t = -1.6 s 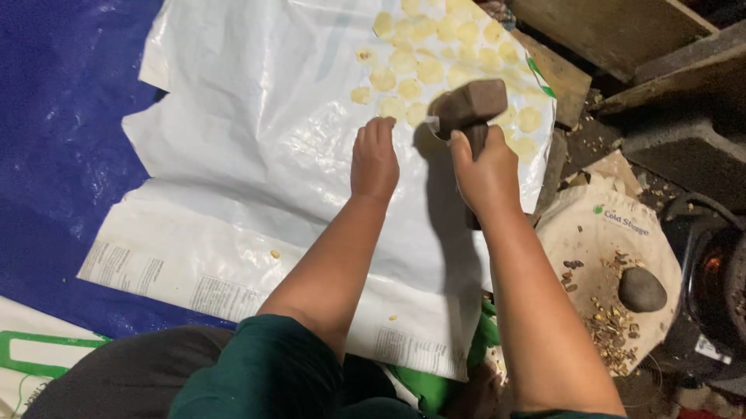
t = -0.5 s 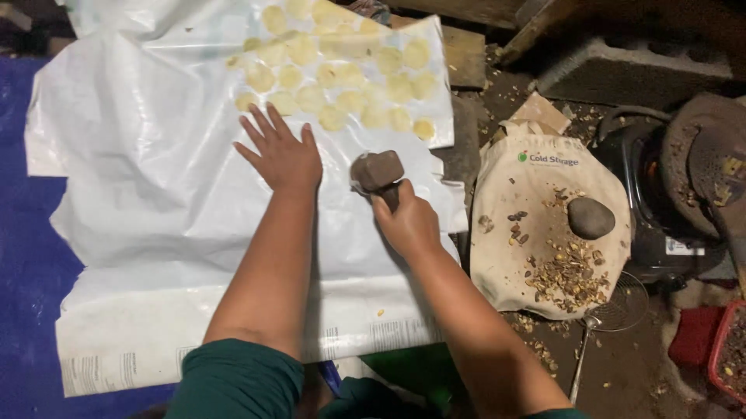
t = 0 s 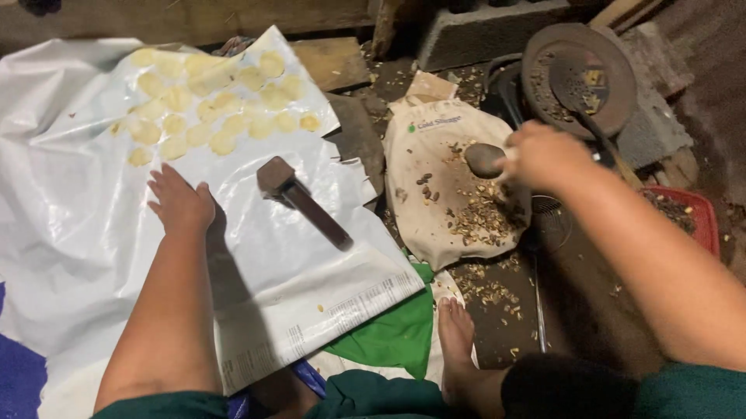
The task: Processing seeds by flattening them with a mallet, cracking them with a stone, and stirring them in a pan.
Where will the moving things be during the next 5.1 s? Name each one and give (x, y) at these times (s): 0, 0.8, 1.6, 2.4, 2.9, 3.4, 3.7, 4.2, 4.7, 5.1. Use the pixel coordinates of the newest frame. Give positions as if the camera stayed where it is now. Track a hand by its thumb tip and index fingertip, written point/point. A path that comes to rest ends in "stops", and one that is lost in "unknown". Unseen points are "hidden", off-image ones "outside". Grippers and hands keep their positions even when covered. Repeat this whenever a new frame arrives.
round grey stone: (484, 159) (484, 159) (484, 159) (484, 159) (482, 156) (480, 180) (460, 183) (464, 181) (455, 173) (455, 176)
perforated spatula with wooden handle: (583, 107) (638, 108) (621, 98) (575, 118) stops
white plastic sheet: (175, 227) (217, 219) stops
left hand: (206, 187)/(164, 168) (505, 367)/(508, 365) (446, 306)/(465, 300) (456, 314)/(456, 312) (442, 205)/(435, 173) (457, 191)/(448, 182) (437, 184)/(436, 174) stops
right hand: (501, 167)/(512, 150) (650, 173)/(640, 158) (626, 174)/(636, 158) (569, 157)/(571, 153) (479, 176)/(476, 145) (481, 182)/(488, 160) (461, 189)/(460, 168) (463, 185)/(462, 168) (459, 178)/(454, 158) (455, 184)/(451, 164)

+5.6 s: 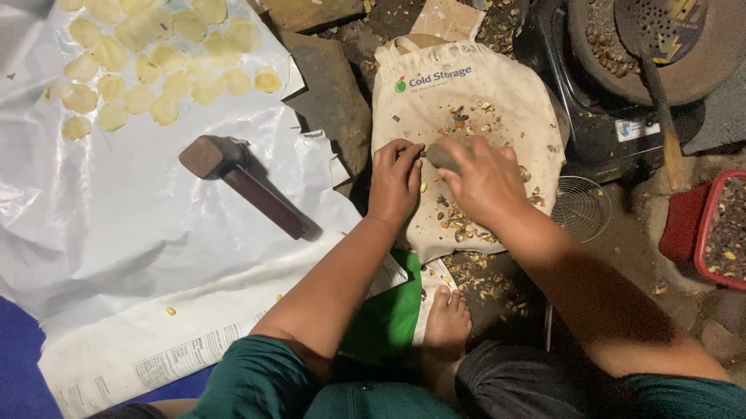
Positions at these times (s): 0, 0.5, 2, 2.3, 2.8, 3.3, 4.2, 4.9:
round grey stone: (445, 156) (458, 163) (449, 147) (452, 146) (442, 138) (449, 153) (498, 140) (498, 140)
left hand: (419, 159)/(423, 143) (433, 160)/(430, 155) (416, 164)/(419, 154) (416, 164)/(422, 152) (426, 162)/(416, 127) (446, 192)/(421, 145) (436, 173)/(430, 165) (417, 224)/(427, 226)
right hand: (448, 165)/(443, 138) (454, 179)/(454, 150) (448, 163)/(449, 135) (451, 158)/(453, 135) (443, 158)/(444, 126) (444, 162)/(450, 137) (461, 188)/(470, 181) (438, 181)/(444, 181)

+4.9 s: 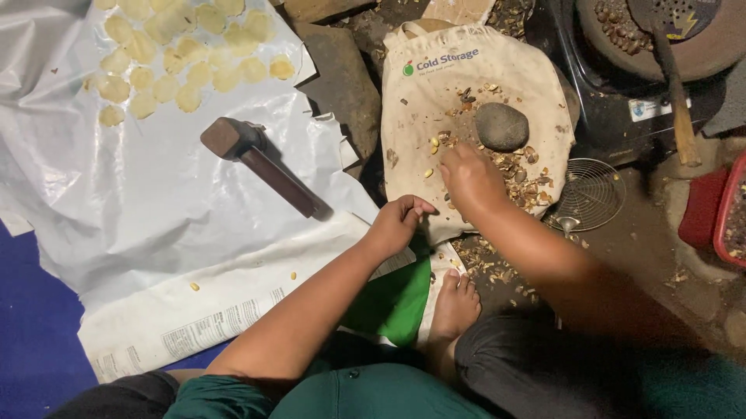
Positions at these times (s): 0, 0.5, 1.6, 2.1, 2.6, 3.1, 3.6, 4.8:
brown square-headed mallet: (255, 162) (255, 162) (255, 162) (255, 162) (255, 162) (255, 162) (247, 156) (253, 177)
white plastic sheet: (181, 184) (181, 184) (181, 184) (181, 184) (181, 184) (181, 184) (181, 184) (147, 218)
handful of shelled yellow seeds: (434, 151) (434, 151) (423, 142) (410, 170) (382, 199) hidden hidden hidden
left hand: (422, 209)/(432, 211) (417, 184)/(420, 179) (417, 138)/(416, 137) (406, 149)/(426, 142) (405, 160)/(451, 143) (385, 188)/(407, 176) (160, 113)/(167, 103) (186, 150)/(184, 148)
right hand: (443, 167)/(448, 167) (469, 160)/(474, 158) (441, 161)/(441, 155) (429, 160)/(424, 155) (510, 126)/(506, 111) (388, 179)/(383, 171) (250, 167)/(275, 148) (253, 183)/(284, 155)

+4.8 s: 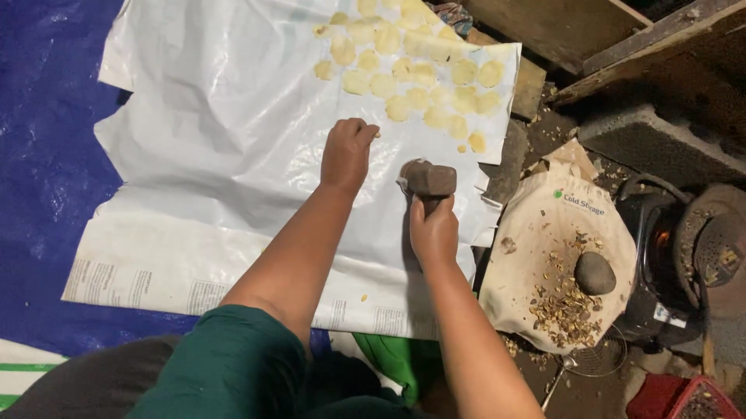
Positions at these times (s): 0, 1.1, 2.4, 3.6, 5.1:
brown square-headed mallet: (431, 198) (446, 121) (438, 121) (457, 152) (448, 73)
left hand: (373, 135)/(375, 133) (395, 138)/(398, 119) (383, 142)/(383, 121) (382, 141)/(384, 126) (362, 119)/(358, 86)
right hand: (418, 199)/(448, 192) (428, 129)/(453, 131) (419, 128)/(441, 131) (441, 151)/(458, 159) (418, 89)/(437, 85)

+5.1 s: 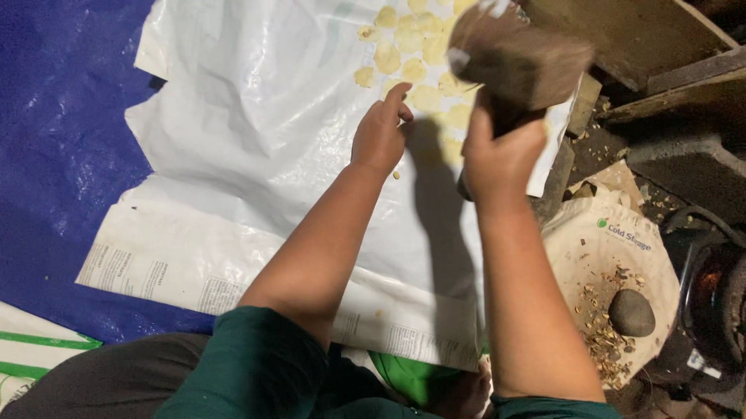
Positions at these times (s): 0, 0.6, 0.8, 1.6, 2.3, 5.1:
brown square-headed mallet: (511, 93) (456, 167) (498, 133) (427, 118) (467, 187) (457, 189)
white plastic sheet: (315, 172) (318, 177) (317, 171) (323, 179) (324, 154) (382, 164)
left hand: (401, 125)/(401, 90) (390, 145)/(398, 138) (413, 121)/(409, 98) (373, 132)/(379, 122) (373, 107)/(383, 98) unknown
right hand: (472, 106)/(493, 101) (444, 174)/(465, 175) (471, 139)/(488, 146) (418, 126)/(442, 126) (453, 193)/(481, 192) outside

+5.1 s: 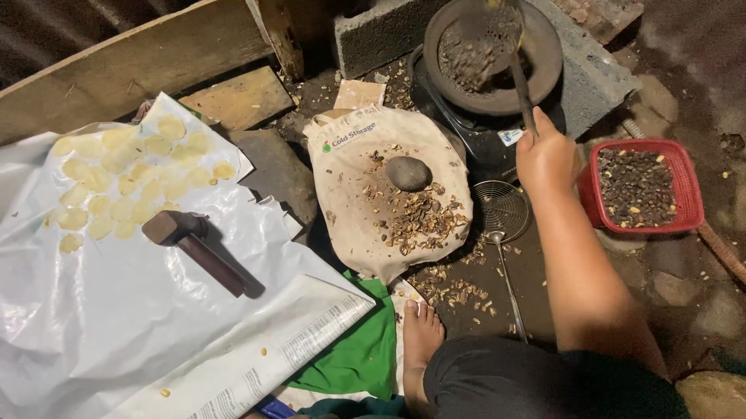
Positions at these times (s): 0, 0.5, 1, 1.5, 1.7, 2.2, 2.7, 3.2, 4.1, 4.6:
perforated spatula with wooden handle: (514, 56) (532, 60) (521, 86) (531, 77) (535, 79) (504, 96) (492, 94) (477, 95) (469, 71) (466, 110)
right hand: (531, 134)/(538, 110) (542, 128)/(549, 110) (547, 140)/(548, 132) (554, 142)/(557, 134) (555, 144)/(566, 139) (544, 150)/(541, 149) (528, 147)/(533, 144) (524, 152)/(528, 146) (547, 144)/(554, 123) (516, 142)/(510, 136)

